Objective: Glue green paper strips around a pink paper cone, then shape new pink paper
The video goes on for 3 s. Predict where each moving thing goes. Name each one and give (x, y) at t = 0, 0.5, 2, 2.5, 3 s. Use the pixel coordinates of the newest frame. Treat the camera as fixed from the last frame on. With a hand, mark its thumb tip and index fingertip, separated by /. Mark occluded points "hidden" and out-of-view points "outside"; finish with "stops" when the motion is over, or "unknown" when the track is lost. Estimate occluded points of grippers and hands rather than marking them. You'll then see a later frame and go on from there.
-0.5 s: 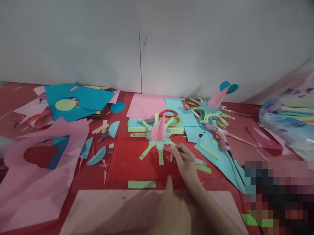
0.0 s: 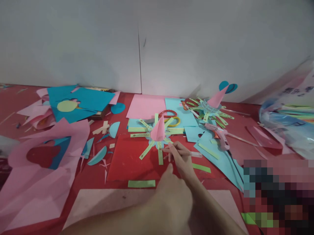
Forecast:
right hand: (170, 144)/(169, 152) (172, 144)/(169, 152) (167, 146)/(172, 157) stops

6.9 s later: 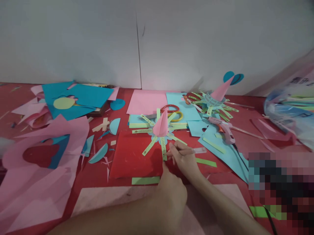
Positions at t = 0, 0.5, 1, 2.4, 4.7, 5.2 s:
left hand: (170, 204)/(170, 195) (173, 202)/(172, 199) (173, 204)/(172, 195) (172, 201)/(172, 199) (171, 202)/(170, 198) (170, 200)/(173, 201)

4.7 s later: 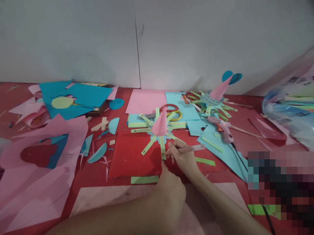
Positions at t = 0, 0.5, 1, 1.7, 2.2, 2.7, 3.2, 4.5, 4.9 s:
pink paper cone with green strips: (160, 127) (160, 127) (160, 127) (160, 127) (162, 127) (164, 128) (168, 125) (165, 129) (161, 129)
pink pen: (185, 149) (185, 150) (185, 150) (204, 149) (206, 144) (209, 143) (213, 145) (209, 148) (190, 143)
left hand: (170, 201)/(169, 197) (169, 199)/(172, 200) (171, 202)/(171, 196) (167, 180)/(167, 181) (169, 108)/(162, 105) (168, 108)/(162, 112) (172, 103)/(169, 108) (173, 107)/(169, 106) (151, 115)/(153, 119)
right hand: (169, 143)/(174, 154) (169, 144)/(177, 153) (169, 144)/(176, 153) (188, 137)/(190, 150) (192, 133)/(194, 146) (195, 131)/(196, 143) (198, 132)/(197, 145) (191, 134)/(194, 148) (176, 135)/(178, 145)

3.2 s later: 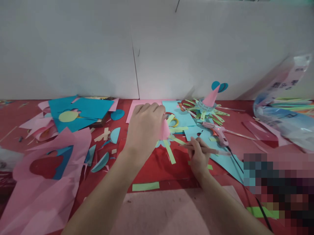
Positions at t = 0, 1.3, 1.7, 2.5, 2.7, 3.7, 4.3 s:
pink pen: (206, 149) (202, 152) (186, 148) (181, 146) (180, 146) (182, 146) (183, 147)
left hand: (165, 114)/(163, 118) (167, 117)/(164, 115) (149, 124)/(151, 128) (157, 147)/(152, 145) stops
right hand: (192, 138)/(192, 150) (185, 140)/(189, 153) (172, 142)/(175, 150) (171, 140)/(174, 149) (170, 141)/(173, 150) (172, 140)/(173, 148) (170, 142)/(175, 151)

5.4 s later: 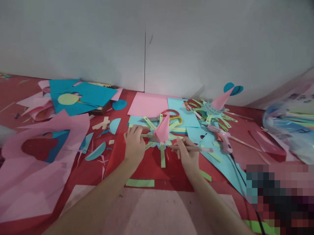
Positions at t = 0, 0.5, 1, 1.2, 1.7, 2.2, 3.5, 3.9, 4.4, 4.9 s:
pink pen: (191, 148) (191, 149) (186, 149) (183, 149) stops
left hand: (138, 139)/(148, 132) (140, 140)/(149, 135) (149, 142)/(161, 144) stops
right hand: (178, 139)/(179, 148) (177, 138)/(179, 148) (173, 141)/(176, 150) (169, 142)/(173, 151) (168, 142)/(173, 151) (171, 142)/(175, 152) (169, 143)/(174, 152) stops

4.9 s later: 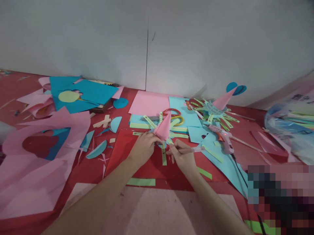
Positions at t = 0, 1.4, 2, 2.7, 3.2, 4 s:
pink pen: (185, 151) (191, 155) (179, 158) (178, 155) (178, 154) (184, 148)
left hand: (152, 141)/(163, 144) (159, 138)/(157, 122) (156, 139)/(161, 121) (147, 138)/(156, 135) (149, 140)/(158, 137) (150, 144)/(161, 141)
right hand: (170, 144)/(175, 154) (182, 138)/(178, 135) (167, 145)/(169, 135) (172, 143)/(169, 140) (175, 141)/(172, 137) (171, 141)/(173, 152)

